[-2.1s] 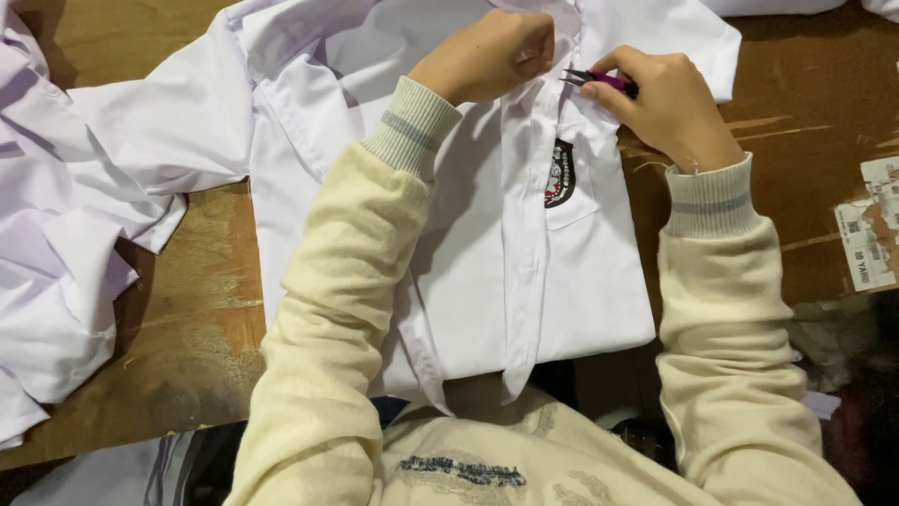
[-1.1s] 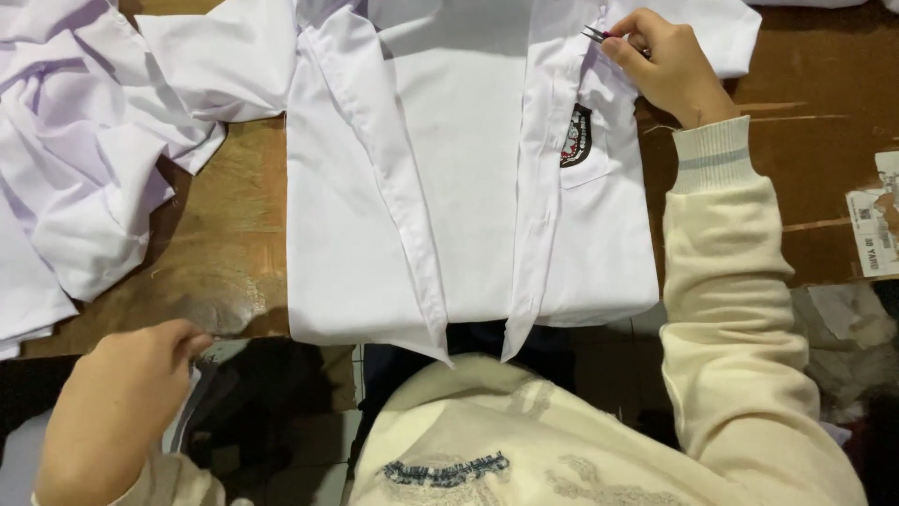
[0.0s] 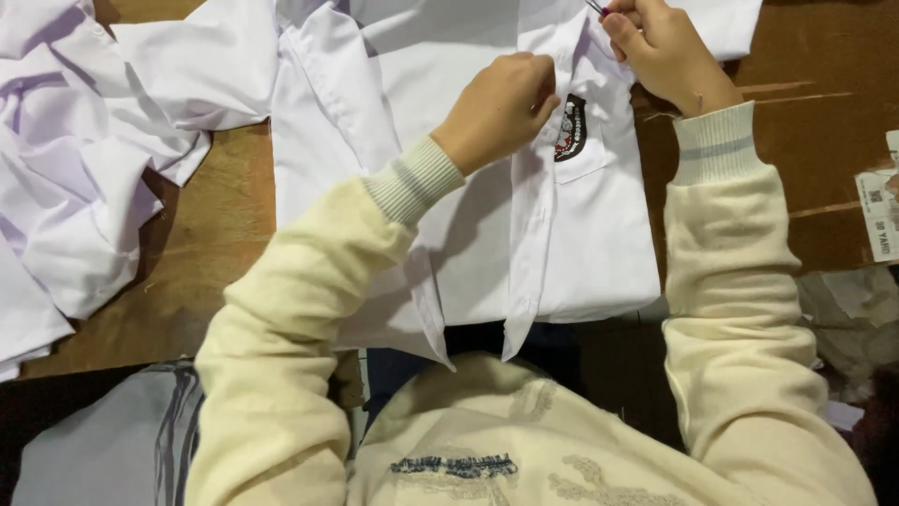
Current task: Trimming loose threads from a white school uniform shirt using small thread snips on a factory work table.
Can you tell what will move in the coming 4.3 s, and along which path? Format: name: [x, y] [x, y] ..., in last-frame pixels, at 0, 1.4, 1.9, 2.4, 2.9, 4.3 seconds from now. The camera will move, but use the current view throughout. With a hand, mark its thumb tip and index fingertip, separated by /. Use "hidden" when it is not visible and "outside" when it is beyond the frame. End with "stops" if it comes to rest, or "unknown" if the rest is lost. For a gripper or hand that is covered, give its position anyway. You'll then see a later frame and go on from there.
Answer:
purple and black thread snips: [601, 8] [612, 43] [596, 59] [591, 57] [590, 54] [618, 69]
white short-sleeved uniform shirt: [461, 155] [453, 134] [452, 131] [451, 133] [451, 133] [453, 141]
left hand: [545, 102]/[536, 110] [540, 88]/[552, 64] [548, 86]/[549, 58] [550, 84]/[551, 58] [550, 84]/[551, 56] [525, 93]/[554, 107]
right hand: [610, 15]/[607, 23] [594, 61]/[604, 37] [584, 76]/[587, 55] [578, 68]/[585, 56] [577, 66]/[588, 56] [602, 83]/[600, 64]

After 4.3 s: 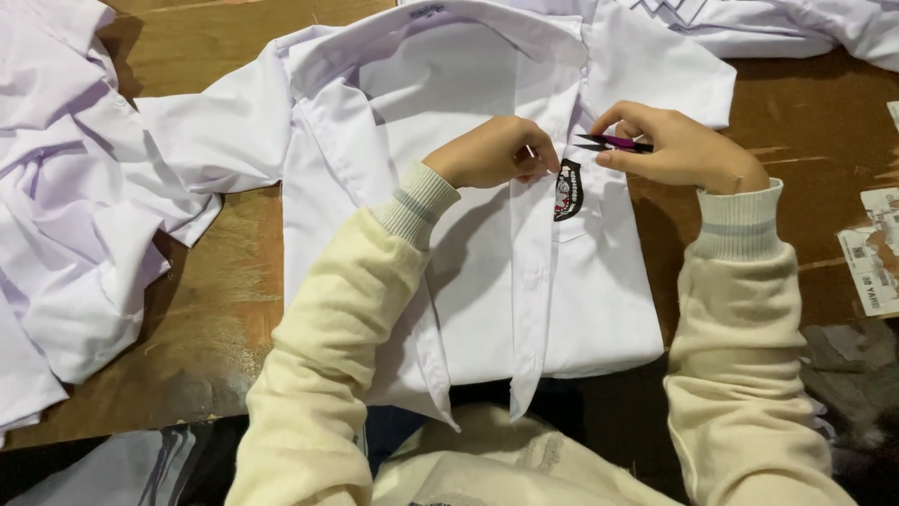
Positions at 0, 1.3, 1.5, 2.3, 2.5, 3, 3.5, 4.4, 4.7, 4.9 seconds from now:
purple and black thread snips: [612, 143] [592, 172] [584, 174] [575, 177] [575, 177] [576, 176] [585, 169] [587, 161] stops
left hand: [526, 163]/[553, 175] [538, 176]/[540, 169] [540, 177]/[541, 165] [544, 174]/[543, 159] [543, 173]/[542, 161] [541, 174]/[541, 161] [540, 172]/[544, 157] [531, 180]/[539, 170] stops
right hand: [598, 156]/[595, 138] [584, 190]/[573, 174] [577, 191]/[569, 177] [563, 199]/[555, 179] [562, 199]/[553, 179] [564, 200]/[555, 180] [575, 191]/[568, 175] [578, 177]/[570, 164] stops

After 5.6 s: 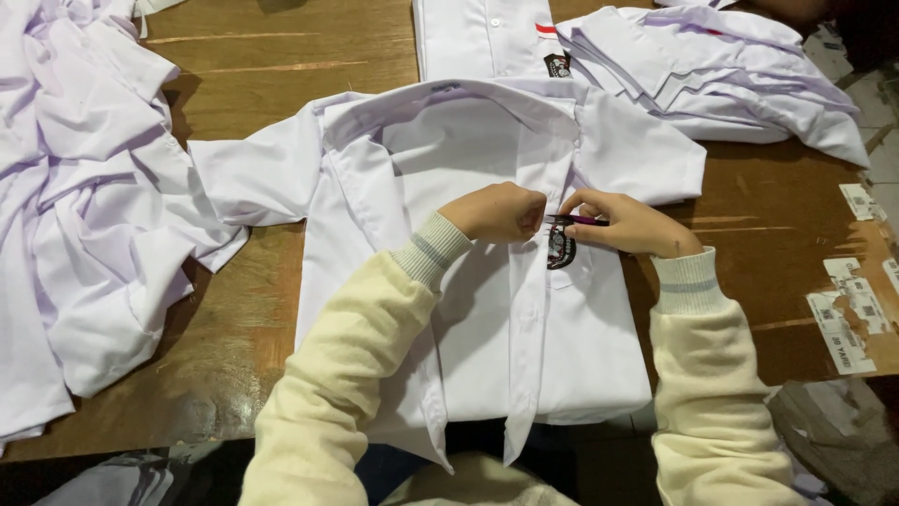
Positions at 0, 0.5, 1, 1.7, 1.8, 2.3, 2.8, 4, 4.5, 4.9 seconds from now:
left hand: [526, 233]/[534, 227] [524, 239]/[530, 234] [275, 468]/[283, 477] [350, 384]/[350, 367] [420, 358]/[426, 338] [539, 257]/[531, 251] [534, 253]/[525, 252] [530, 247]/[536, 232] stops
right hand: [567, 232]/[561, 219] [568, 235]/[562, 222] [563, 233]/[560, 227] [562, 230]/[558, 222] [563, 231]/[558, 222] [568, 231]/[561, 220] [568, 235]/[560, 220] [559, 256]/[549, 232] stops

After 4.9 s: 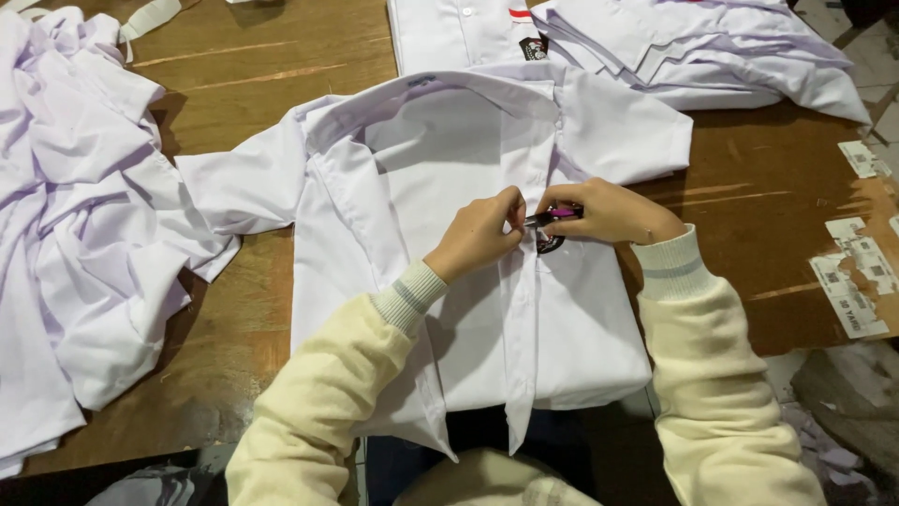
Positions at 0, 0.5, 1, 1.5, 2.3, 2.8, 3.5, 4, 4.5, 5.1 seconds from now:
left hand: [516, 238]/[520, 220] [516, 237]/[520, 221] [517, 237]/[521, 219] [517, 238]/[520, 219] [517, 237]/[520, 220] [516, 238]/[519, 226] [515, 238]/[520, 225] [515, 238]/[520, 226] [522, 244]/[531, 250] [509, 295]/[514, 280]
right hand: [544, 240]/[535, 219] [546, 241]/[536, 220] [544, 240]/[534, 221] [547, 244]/[534, 221] [549, 228]/[540, 210] [551, 233]/[545, 211] [547, 241]/[535, 222] [546, 238]/[535, 225] [553, 231]/[545, 207] [555, 227]/[548, 203]

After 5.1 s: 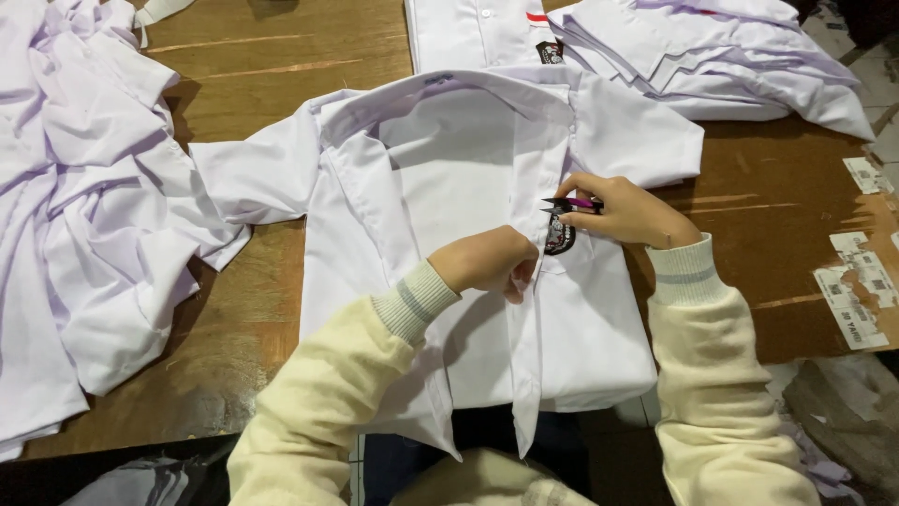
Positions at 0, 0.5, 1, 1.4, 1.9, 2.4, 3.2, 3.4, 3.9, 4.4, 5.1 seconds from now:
purple and black thread snips: [573, 204] [582, 230] [569, 284] [563, 281] [563, 281] [565, 280] [572, 268] [574, 266] [576, 256] stops
left hand: [518, 294]/[524, 278] [519, 284]/[521, 281] [519, 277]/[523, 275] [525, 272]/[525, 271] [526, 271]/[526, 272] [531, 269]/[531, 269] [536, 263]/[537, 262] [536, 262]/[537, 260] [516, 273]/[518, 275] [260, 392]/[257, 399] [349, 347]/[369, 333]
right hand: [568, 227]/[561, 204] [572, 248]/[564, 220] [559, 299]/[552, 280] [554, 294]/[548, 282] [551, 294]/[548, 286] [554, 293]/[548, 286] [564, 277]/[553, 262] [565, 275]/[554, 260] [568, 264]/[559, 251] [564, 262]/[561, 254] [562, 258]/[559, 252]

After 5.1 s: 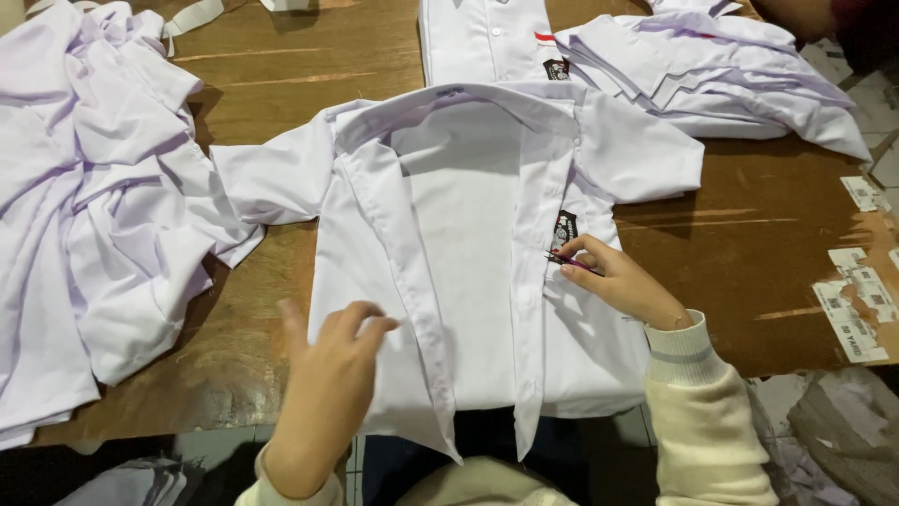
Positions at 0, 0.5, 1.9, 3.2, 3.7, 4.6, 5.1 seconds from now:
purple and black thread snips: [573, 261] [584, 258] [580, 262] [547, 309] [544, 307] [571, 310] [569, 283]
left hand: [353, 348]/[372, 335] [539, 329]/[521, 327] [524, 331]/[519, 323] [532, 321]/[531, 319] [534, 322]/[532, 318] [532, 330]/[535, 330] [532, 324]/[531, 321]
right hand: [563, 267]/[560, 261] [565, 263]/[562, 247] [559, 267]/[560, 257] [552, 313]/[547, 303] [549, 309]/[545, 302] [549, 317]/[558, 301] [550, 293]/[560, 281]

